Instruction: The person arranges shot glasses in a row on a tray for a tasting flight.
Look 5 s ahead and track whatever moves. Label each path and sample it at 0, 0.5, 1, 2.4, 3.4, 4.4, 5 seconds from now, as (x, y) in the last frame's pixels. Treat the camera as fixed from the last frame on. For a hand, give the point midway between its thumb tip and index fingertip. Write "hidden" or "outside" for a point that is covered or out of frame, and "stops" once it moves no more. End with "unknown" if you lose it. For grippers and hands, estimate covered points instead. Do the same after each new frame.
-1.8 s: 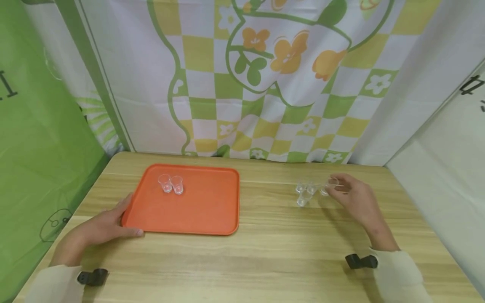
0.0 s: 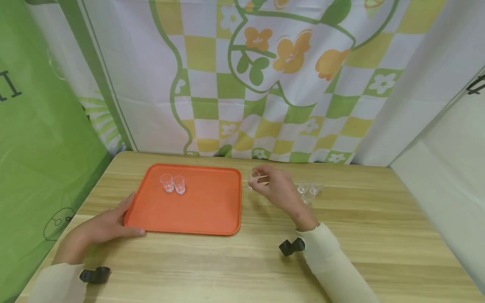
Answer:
clear shot glass: (252, 181) (235, 184) (221, 187) (198, 187) (192, 186) stops
right hand: (253, 177) (235, 181) (222, 183) (199, 183) (194, 182) stops

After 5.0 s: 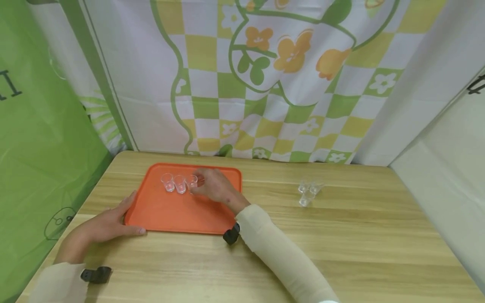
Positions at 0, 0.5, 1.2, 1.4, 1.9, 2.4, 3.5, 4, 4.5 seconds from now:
right hand: (195, 182) (197, 181) (210, 181) (213, 182) (228, 186) (252, 183) (301, 176) (308, 180) (308, 187)

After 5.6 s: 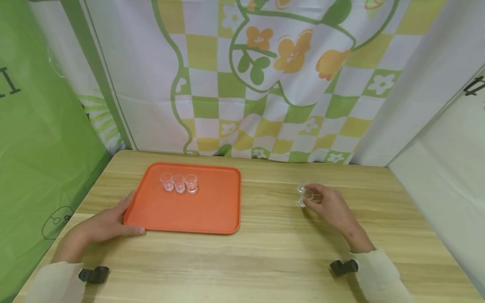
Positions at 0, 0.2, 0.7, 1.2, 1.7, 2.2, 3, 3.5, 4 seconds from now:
clear shot glass: (305, 199) (305, 199) (305, 199) (302, 198) (292, 196) (281, 193) (254, 190) (239, 190) (228, 189)
right hand: (307, 193) (307, 194) (307, 195) (304, 193) (295, 189) (282, 187) (254, 184) (239, 186) (228, 184)

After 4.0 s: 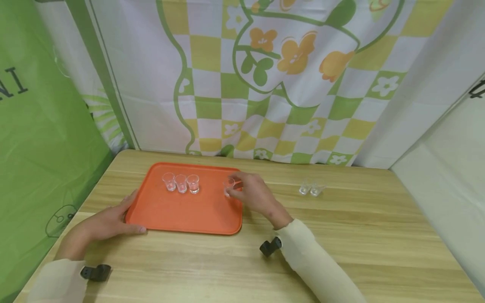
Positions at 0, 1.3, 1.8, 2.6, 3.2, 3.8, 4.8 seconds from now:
clear shot glass: (230, 189) (209, 185) stops
right hand: (230, 185) (210, 182) (209, 181) (208, 182) (208, 181) (216, 182) (243, 187)

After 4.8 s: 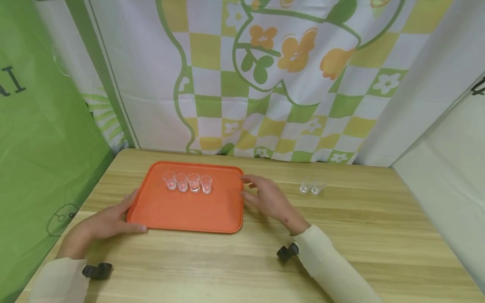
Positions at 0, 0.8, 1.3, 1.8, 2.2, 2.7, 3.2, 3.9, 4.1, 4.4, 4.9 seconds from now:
right hand: (244, 185) (273, 179) (291, 176) (308, 174) (315, 175) (316, 179) (320, 181) stops

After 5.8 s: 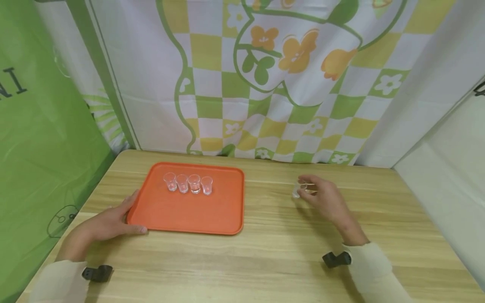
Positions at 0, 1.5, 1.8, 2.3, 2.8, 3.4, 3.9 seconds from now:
clear shot glass: (299, 191) (261, 192) (255, 191) (246, 190) (237, 189) (231, 188) (227, 187)
right hand: (301, 184) (263, 184) (256, 183) (246, 184) (237, 184) (231, 182) (227, 181)

